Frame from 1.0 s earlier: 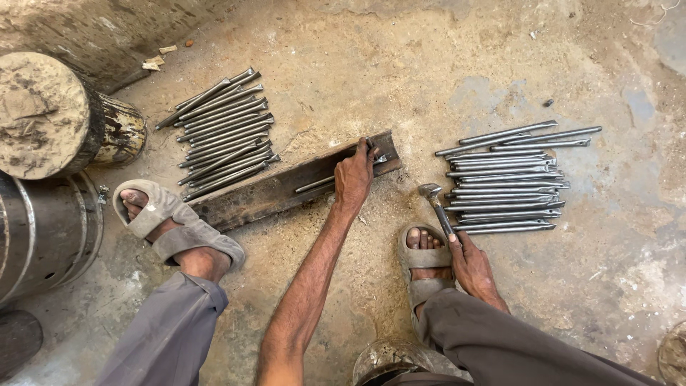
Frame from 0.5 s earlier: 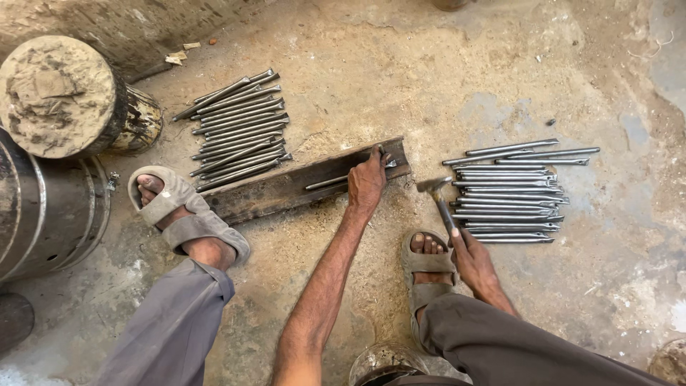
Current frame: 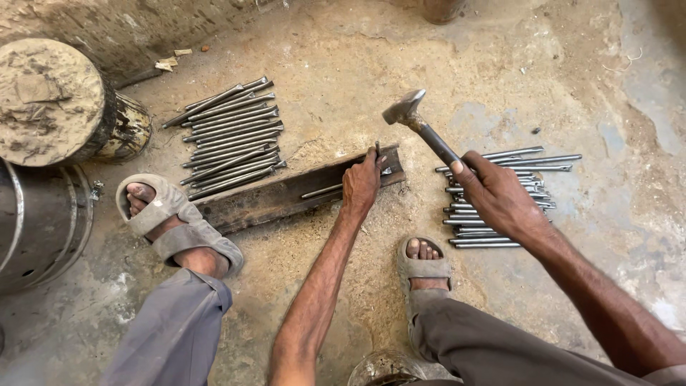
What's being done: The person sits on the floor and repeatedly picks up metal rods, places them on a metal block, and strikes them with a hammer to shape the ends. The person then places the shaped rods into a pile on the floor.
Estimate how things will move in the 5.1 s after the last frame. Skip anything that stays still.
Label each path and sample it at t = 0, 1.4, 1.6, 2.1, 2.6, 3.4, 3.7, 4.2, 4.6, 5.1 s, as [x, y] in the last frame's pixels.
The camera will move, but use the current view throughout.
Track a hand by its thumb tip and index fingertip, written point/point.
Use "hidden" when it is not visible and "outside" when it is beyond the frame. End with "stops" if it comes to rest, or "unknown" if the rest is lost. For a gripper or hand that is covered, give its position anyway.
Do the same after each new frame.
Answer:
hammer with dark handle: [431, 137] [439, 193] [444, 194] [441, 197] [440, 198] [441, 198] [446, 194] [444, 196] [441, 196] [448, 195]
small metal punch: [377, 151] [364, 169] [372, 166] [374, 171] [371, 170] [369, 171] [367, 172] stops
left hand: [381, 160]/[375, 155] [358, 179]/[353, 172] [379, 171]/[377, 158] [374, 178]/[369, 156] [371, 178]/[367, 157] [371, 176]/[361, 156] [368, 177]/[361, 159] [364, 175]/[362, 164] [364, 174]/[361, 161] [365, 176]/[350, 159]
right hand: [458, 167]/[461, 181] [453, 217]/[449, 232] [457, 216]/[451, 233] [454, 221]/[448, 239] [453, 223]/[448, 240] [453, 221]/[446, 237] [458, 219]/[451, 236] [456, 220]/[449, 236] [454, 221]/[446, 235] [460, 219]/[452, 236]

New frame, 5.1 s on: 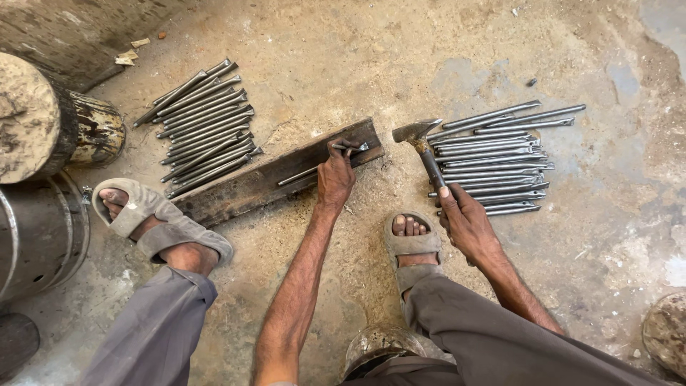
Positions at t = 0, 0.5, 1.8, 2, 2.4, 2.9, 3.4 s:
hammer with dark handle: [430, 164] [426, 170] [417, 172] [417, 168] [404, 166] [397, 166] [414, 159]
small metal punch: [342, 147] [343, 146] [360, 148] [366, 147] [364, 143] [362, 143] [355, 134]
left hand: [347, 150]/[325, 136] [348, 150]/[346, 138] [348, 156]/[348, 143] [356, 154]/[360, 136] [357, 152]/[358, 129] [357, 150]/[362, 140] [357, 143]/[349, 131]
right hand: [443, 190]/[438, 207] [438, 195]/[434, 213] [431, 197]/[430, 213] [431, 194]/[431, 211] [422, 191]/[427, 199] [417, 187]/[420, 193] [427, 185]/[429, 201]

